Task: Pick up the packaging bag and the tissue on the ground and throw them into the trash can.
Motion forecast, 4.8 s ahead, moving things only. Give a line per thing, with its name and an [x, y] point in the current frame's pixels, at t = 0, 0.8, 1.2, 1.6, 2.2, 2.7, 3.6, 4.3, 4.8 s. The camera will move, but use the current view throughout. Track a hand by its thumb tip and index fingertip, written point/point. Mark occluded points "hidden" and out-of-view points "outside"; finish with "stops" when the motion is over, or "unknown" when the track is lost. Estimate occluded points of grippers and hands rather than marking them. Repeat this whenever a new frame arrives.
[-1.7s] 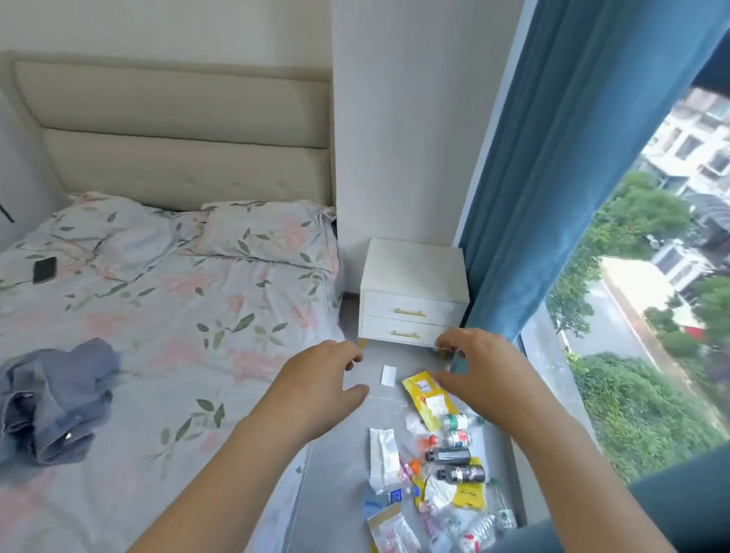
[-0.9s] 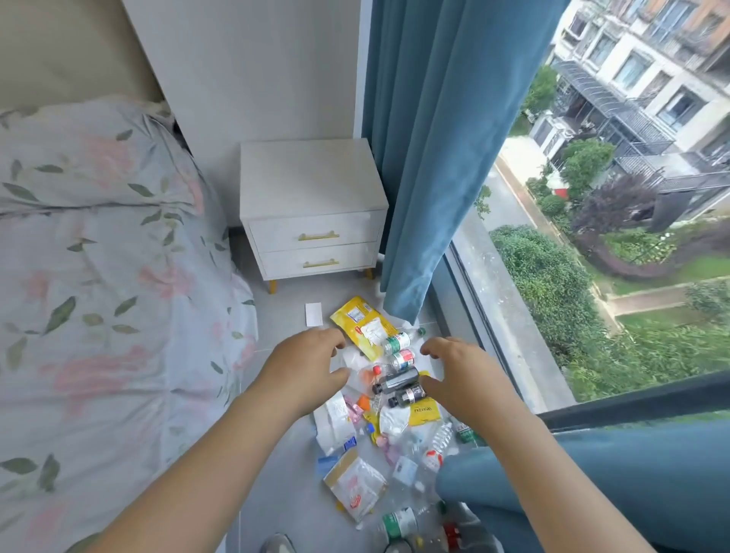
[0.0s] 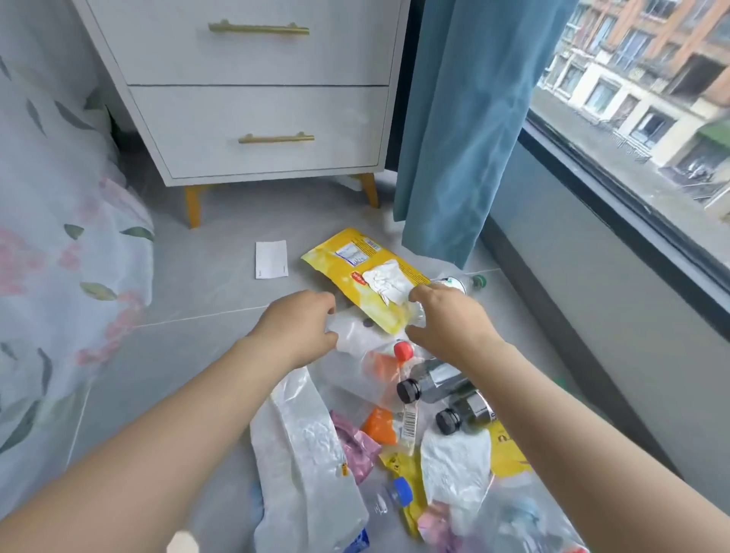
yellow packaging bag: [365, 275] [365, 275] [357, 272] [356, 286] [352, 293] [366, 279] [404, 282] [401, 284] [399, 285]
white plastic wrapper with tissue: [303, 462] [307, 454] [307, 452] [307, 473] [295, 487] [304, 511] [333, 465] [326, 463] [334, 439]
clear plastic bag: [354, 359] [354, 359] [354, 359] [354, 359] [354, 359] [354, 359] [354, 359] [354, 359] [244, 378]
left hand: [334, 328]/[332, 307] [311, 403]/[296, 365] [323, 422]/[293, 358] [321, 441]/[298, 364] [292, 416]/[277, 397] [304, 399]/[297, 386] [352, 416]/[360, 338] [349, 413]/[362, 327] [350, 402]/[339, 345]
right hand: [410, 324]/[411, 298] [354, 321]/[371, 285] [361, 317]/[377, 292] [379, 317]/[384, 312] [385, 314]/[396, 319] [408, 290]/[417, 300] [439, 306]/[442, 308] [434, 306]/[435, 308] [430, 305]/[434, 312]

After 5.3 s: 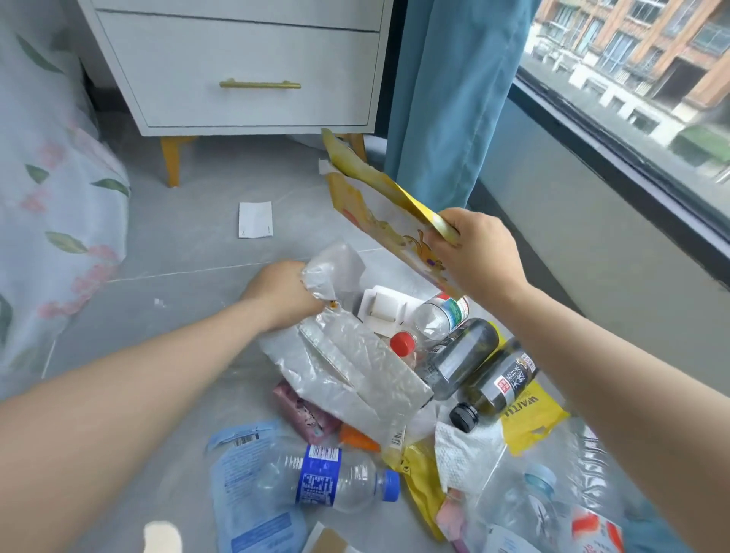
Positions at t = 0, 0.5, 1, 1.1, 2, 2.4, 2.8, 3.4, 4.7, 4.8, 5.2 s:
yellow packaging bag: [388, 217] [444, 110] hidden hidden hidden hidden hidden hidden hidden hidden hidden
white plastic wrapper with tissue: [346, 359] [338, 274] hidden hidden hidden hidden hidden hidden hidden hidden hidden
left hand: [326, 302]/[311, 300] [299, 203]/[272, 211] unknown
right hand: [433, 230]/[439, 239] [505, 138]/[502, 157] unknown

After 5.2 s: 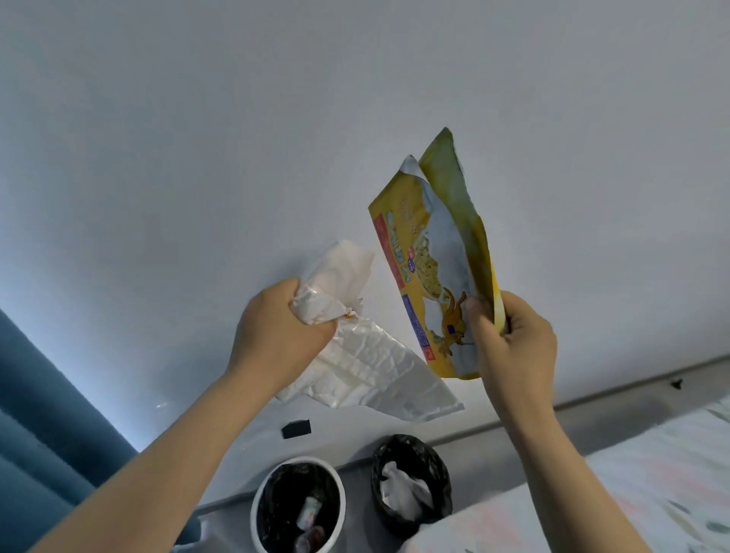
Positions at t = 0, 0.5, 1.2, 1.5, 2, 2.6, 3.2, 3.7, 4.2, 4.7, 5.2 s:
yellow packaging bag: [437, 260] [454, 349] [419, 438] [419, 459] [412, 471] [406, 475] [399, 471] [394, 478] [407, 509] stops
white plastic wrapper with tissue: [357, 359] [405, 394] [376, 450] [377, 462] [376, 473] [373, 483] [372, 481] [371, 473] [390, 456] [406, 473] [401, 478]
clear plastic bag: [200, 410] [300, 453] [291, 485] [301, 498] [307, 504] [305, 513] [303, 509] [309, 500] [330, 483] [374, 532] [367, 528]
left hand: [339, 311]/[311, 317] [380, 368]/[372, 369] [362, 434]/[355, 434] [364, 450]/[358, 449] [365, 460]/[357, 459] [364, 470]/[357, 468] [361, 470]/[355, 467] [362, 461]/[356, 458] [381, 442]/[374, 440] [394, 459]/[387, 457] [401, 461]/[382, 451]
right hand: [473, 300]/[466, 319] [477, 365]/[474, 370] [433, 444]/[435, 453] [431, 460]/[433, 468] [422, 469]/[424, 470] [405, 467]/[415, 453] [412, 483]/[410, 486] [401, 501]/[406, 503] [419, 483]/[418, 479] [415, 489]/[419, 466] [395, 499]/[399, 499]

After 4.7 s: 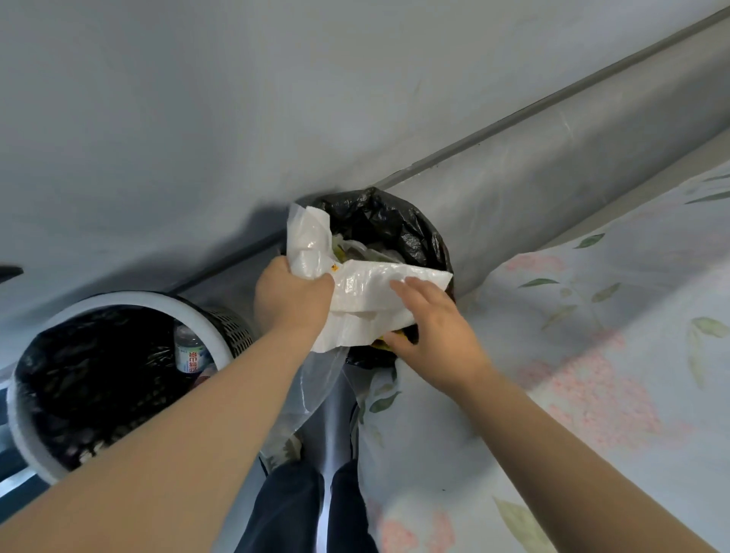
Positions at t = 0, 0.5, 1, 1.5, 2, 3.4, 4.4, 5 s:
white plastic wrapper with tissue: [359, 296] [349, 294] [350, 269] [326, 260] [313, 262] [344, 276] stops
clear plastic bag: [308, 388] [295, 380] hidden hidden hidden [285, 380] [292, 352] [263, 441]
left hand: [324, 271]/[307, 269] [344, 275]/[296, 248] [335, 326]/[310, 248] [302, 317]/[313, 287] [265, 317]/[261, 296] [243, 486]/[238, 466] [265, 459]/[255, 435] [235, 544]/[224, 515]
right hand: [384, 329]/[391, 272] [341, 334]/[351, 315] [380, 302]/[390, 264] [331, 293]/[320, 228] [312, 318]/[304, 273] [313, 415]/[315, 388] [321, 364]/[323, 362] [301, 438]/[304, 434]

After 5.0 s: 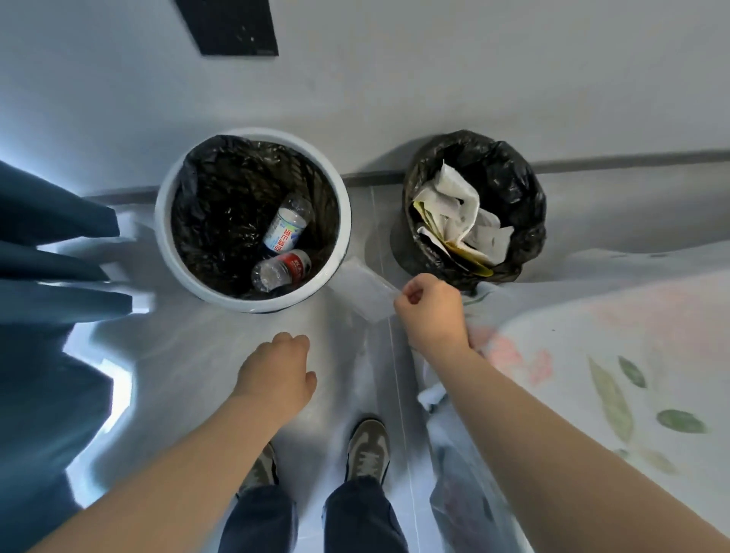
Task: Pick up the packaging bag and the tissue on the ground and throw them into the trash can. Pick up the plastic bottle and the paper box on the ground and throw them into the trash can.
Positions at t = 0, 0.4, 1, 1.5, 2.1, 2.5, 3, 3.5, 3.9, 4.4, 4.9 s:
clear plastic bag: [365, 290] [438, 254] [538, 182] [509, 211] outside hidden hidden hidden hidden hidden hidden
left hand: [312, 366]/[302, 346] [351, 330]/[337, 306] [379, 292]/[364, 271] [357, 282]/[342, 260] [317, 262]/[287, 189] unknown
right hand: [402, 295]/[402, 296] [510, 250]/[506, 254] [593, 204]/[589, 205] [522, 217]/[527, 204] outside/[693, 179] unknown

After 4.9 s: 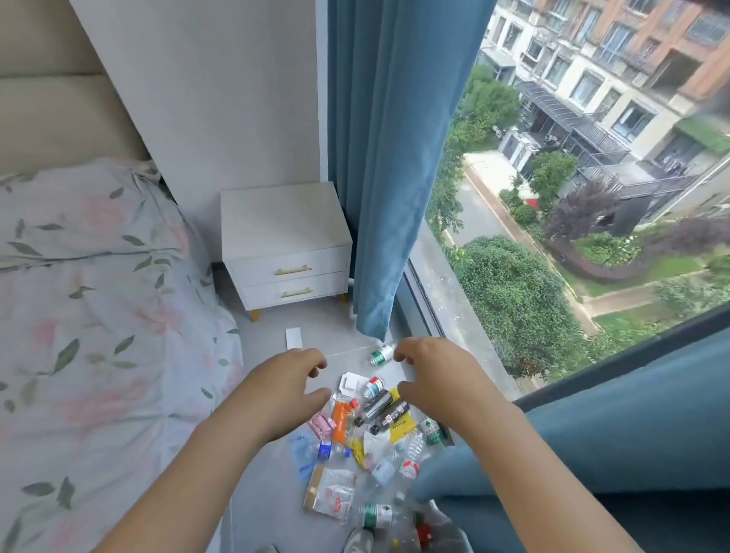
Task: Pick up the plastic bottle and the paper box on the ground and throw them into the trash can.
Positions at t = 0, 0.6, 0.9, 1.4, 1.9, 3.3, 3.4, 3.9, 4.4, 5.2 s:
white paper box: [352, 385] [352, 385] [352, 385] [352, 385] [352, 385] [358, 385] [356, 385] [342, 387] [340, 385] [345, 362]
clear plastic bottle with red cap: [370, 390] [370, 390] [370, 390] [370, 390] [370, 390] [379, 396] [379, 396] [379, 400] [379, 407] [389, 388]
left hand: [332, 384]/[332, 360] [326, 381]/[324, 369] [329, 390]/[328, 381] [335, 410]/[338, 403] [336, 400]/[337, 394] [353, 397]/[351, 376] [351, 400]/[349, 377] [342, 403]/[331, 379] [342, 397]/[331, 380] [348, 372]/[336, 360]
right hand: [402, 375]/[391, 347] [369, 374]/[366, 361] [364, 388]/[361, 378] [368, 414]/[367, 404] [372, 414]/[370, 402] [372, 399]/[381, 384] [372, 398]/[381, 383] [372, 402]/[382, 388] [373, 409]/[383, 395] [377, 388]/[393, 375]

